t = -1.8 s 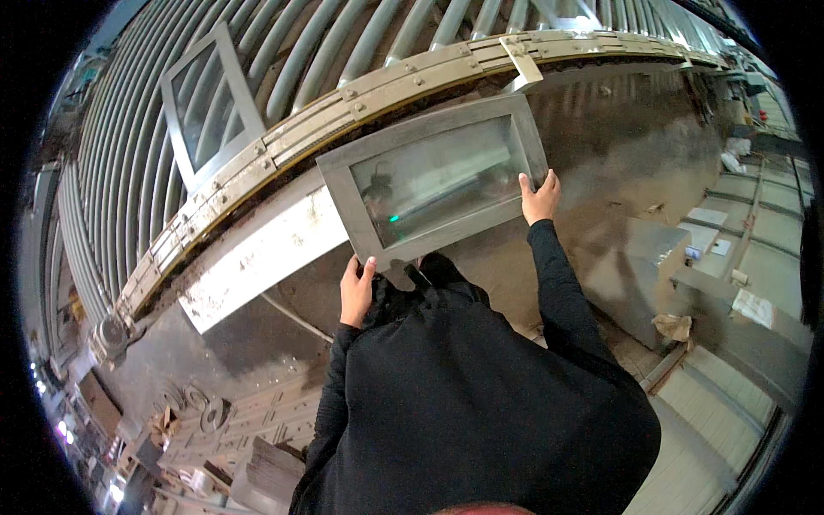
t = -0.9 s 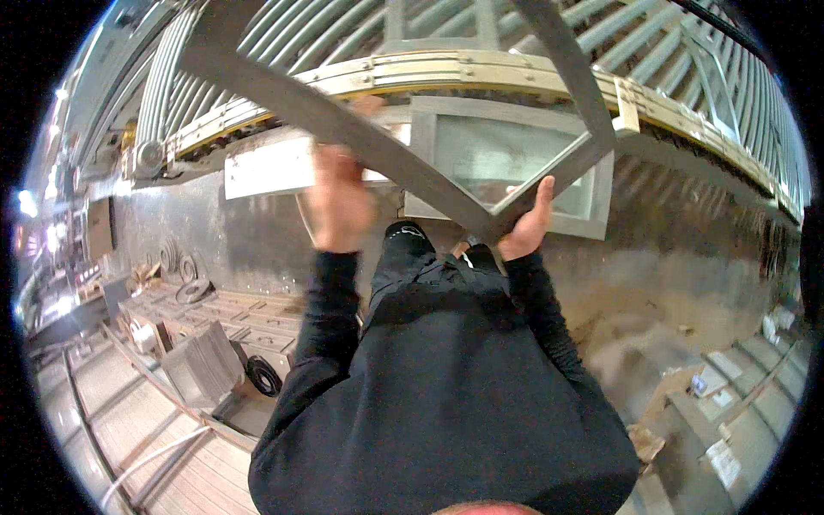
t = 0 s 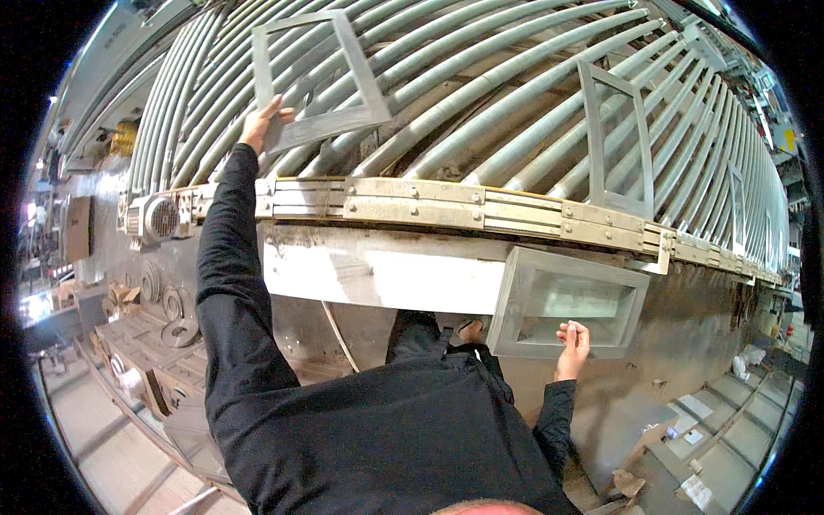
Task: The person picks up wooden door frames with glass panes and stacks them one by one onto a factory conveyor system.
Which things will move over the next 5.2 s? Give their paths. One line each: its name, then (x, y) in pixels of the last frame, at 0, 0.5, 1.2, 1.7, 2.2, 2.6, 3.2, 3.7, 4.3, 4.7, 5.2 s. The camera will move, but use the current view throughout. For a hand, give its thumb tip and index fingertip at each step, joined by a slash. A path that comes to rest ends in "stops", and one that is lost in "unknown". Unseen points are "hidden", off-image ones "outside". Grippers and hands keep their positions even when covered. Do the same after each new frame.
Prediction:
grey wooden door frame with glass pane: (318, 77) (274, 93) (724, 196) stops
grey wooden door frame with glass pane: (569, 304) (569, 304) (556, 305) (547, 316) (566, 303) (487, 241) (285, 70) (287, 94) (571, 107) stops
grey wooden door frame with glass pane: hidden hidden hidden (567, 305) (567, 305) (567, 305) (567, 305) (567, 305) (558, 308) (550, 295) (532, 302)
left hand: (281, 98)/(288, 107) (248, 122)/(229, 135) (395, 232)/(387, 235) (469, 335)/(466, 325) (449, 382)/(460, 336) (437, 314)/(445, 304) (254, 106)/(266, 118) (251, 134)/(234, 142) (322, 218)/(323, 227) (478, 327)/(467, 319) (458, 334)/(456, 314)
right hand: (573, 326)/(570, 325) (562, 319)/(559, 319) (617, 326)/(638, 330) (594, 345)/(608, 348) (597, 357)/(579, 340) (493, 347)/(486, 333) (512, 304)/(511, 299) (510, 308)/(516, 303) (597, 325)/(617, 328) (605, 327)/(619, 334) (607, 352)/(596, 343)

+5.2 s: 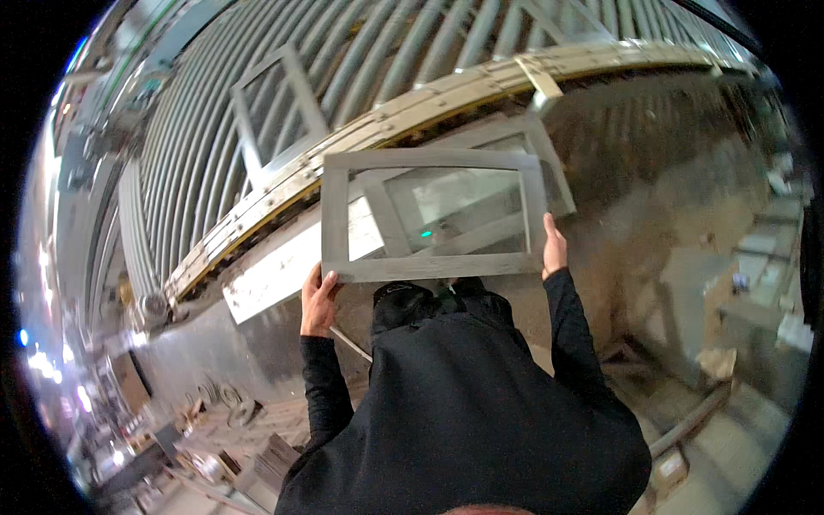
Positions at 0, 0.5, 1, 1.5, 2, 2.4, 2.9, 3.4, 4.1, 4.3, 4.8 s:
grey wooden door frame with glass pane: (433, 214) (258, 149) (186, 164) (178, 180) (281, 92) stops
grey wooden door frame with glass pane: (466, 187) (466, 187) (466, 187) (466, 187) (466, 187) (466, 187) (458, 194) (457, 193) (141, 176) (118, 189) (169, 171)
left hand: (331, 272)/(331, 258) (308, 224)/(319, 215) (180, 199)/(190, 199) (163, 214)/(168, 218) (172, 226)/(169, 236) (233, 229)/(245, 234) (380, 258)/(380, 254) (382, 253)/(382, 252) (222, 267)/(241, 237) (177, 250)/(195, 237) (160, 202)/(172, 200)
right hand: (550, 216)/(545, 217) (387, 256)/(388, 238) (395, 226)/(402, 224) (395, 236)/(406, 233) (375, 229)/(385, 219) (429, 206)/(442, 200) (540, 191)/(572, 187) (543, 178)/(568, 186) (315, 223)/(320, 218) (314, 232)/(316, 235) (369, 204)/(371, 214)

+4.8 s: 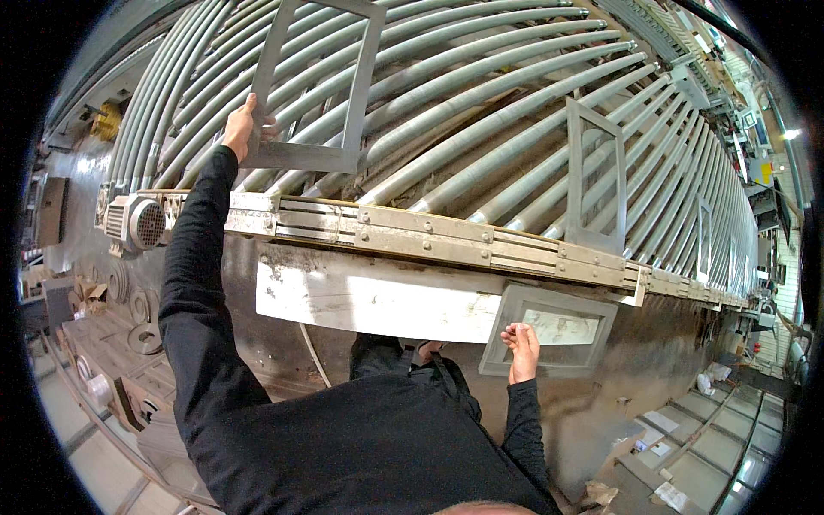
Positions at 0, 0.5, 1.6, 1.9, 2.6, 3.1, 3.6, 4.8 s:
grey wooden door frame with glass pane: (315, 80) (288, 103) (702, 245) stops
grey wooden door frame with glass pane: (550, 331) (550, 331) (545, 330) (555, 338) (553, 278) (331, 100) (287, 77) (589, 198)
grey wooden door frame with glass pane: hidden hidden hidden hidden (550, 332) (550, 332) (550, 332) (523, 313)
left hand: (253, 96)/(264, 105) (234, 115)/(229, 125) (478, 353)/(461, 343) (488, 360)/(471, 357) (505, 360)/(489, 325) (282, 132)/(290, 136) (245, 85)/(250, 92) (443, 357)/(438, 357)
right hand: (522, 325)/(513, 328) (523, 342)/(517, 345) (584, 341)/(591, 344) (589, 344)/(594, 346) (523, 396)/(505, 378) (513, 339)/(502, 336) (517, 345)/(511, 343) (592, 334)/(599, 339)

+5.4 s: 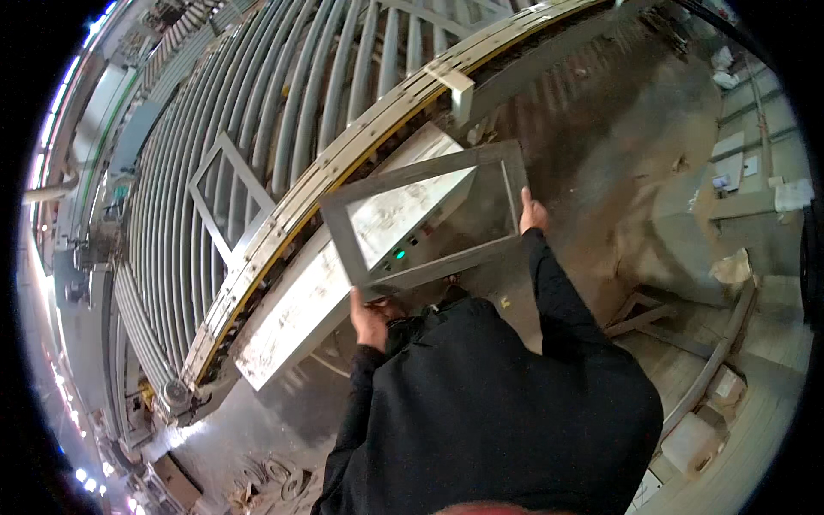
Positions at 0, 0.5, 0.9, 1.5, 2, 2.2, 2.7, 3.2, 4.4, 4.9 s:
grey wooden door frame with glass pane: (427, 216) (252, 154) (142, 300) (121, 314) (149, 313) (195, 402) stops
grey wooden door frame with glass pane: hidden hidden hidden hidden hidden hidden outside outside outside (216, 442)
left hand: (354, 287)/(369, 285) (292, 246)/(306, 241) (196, 304)/(207, 298) (153, 304)/(163, 304) (184, 318)/(183, 326) (177, 325)/(179, 332) (282, 426)/(287, 428) (365, 493)/(369, 486) outside (274, 473)/(270, 469)
right hand: (527, 189)/(525, 212) (373, 225)/(357, 229) (456, 242)/(453, 254) (437, 291)/(441, 295) (451, 329)/(456, 333) (415, 307)/(421, 308) (259, 314)/(271, 316) (285, 432)/(291, 431) outside/(312, 500) (246, 385)/(256, 383)

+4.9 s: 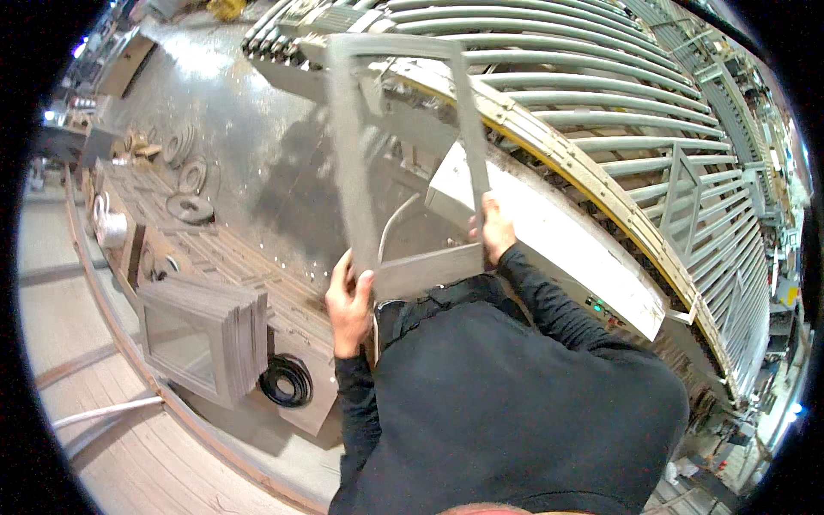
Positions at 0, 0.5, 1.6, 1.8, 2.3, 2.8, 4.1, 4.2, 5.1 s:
grey wooden door frame with glass pane: (412, 165) (559, 62) (531, 310) (531, 310) (531, 310) (531, 310) (531, 310) (531, 310) hidden
grey wooden door frame with glass pane: (187, 337) (187, 337) (178, 339) (182, 351) (187, 373) (273, 206) (460, 25) (504, 9) (430, 111)
left hand: (367, 275)/(350, 256) (431, 254)/(417, 238) (219, 384)/(229, 380) (236, 398)/(243, 394) (274, 409)/(260, 402) (316, 352)/(297, 324) (386, 311)/(381, 306) (387, 299)/(381, 294) (217, 380)/(227, 396)
right hand: (487, 193)/(476, 199) (579, 91)/(568, 103) (312, 284)/(305, 273) (280, 310)/(276, 295) (253, 297)/(265, 308) (368, 200)/(362, 210) (508, 34)/(499, 44) (519, 31)/(515, 41) (376, 132)/(379, 127)

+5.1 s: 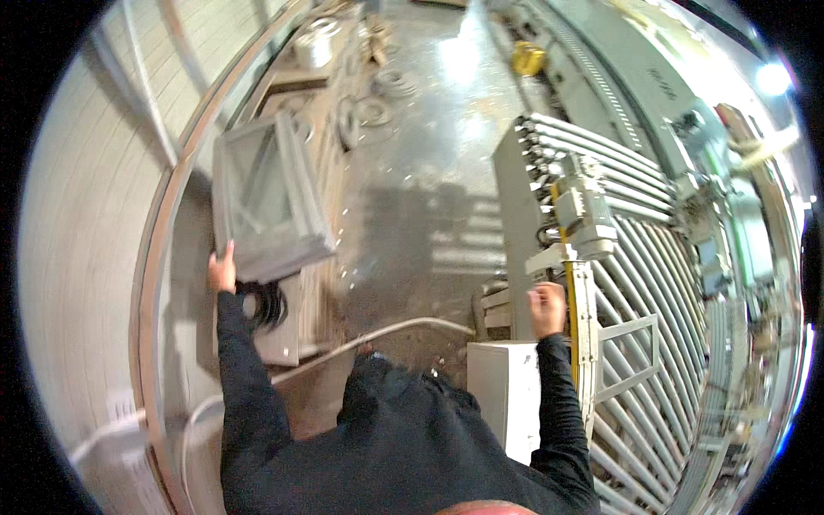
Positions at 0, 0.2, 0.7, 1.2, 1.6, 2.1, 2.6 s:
grey wooden door frame with glass pane: (264, 187) (267, 190) (255, 216) (269, 265) (419, 246) (608, 327) (648, 322)
left hand: (234, 237)/(217, 250) (237, 241)/(229, 250) (223, 287)/(226, 286) (278, 366)/(273, 336) (347, 368)/(357, 338) (474, 365)/(478, 344) (440, 361)/(437, 346)
right hand: (536, 295)/(540, 294) (455, 290)/(461, 286) (341, 250)/(354, 247) (339, 267)/(352, 281) (466, 313)/(453, 317) (597, 397)/(584, 388) (648, 361)/(633, 359)

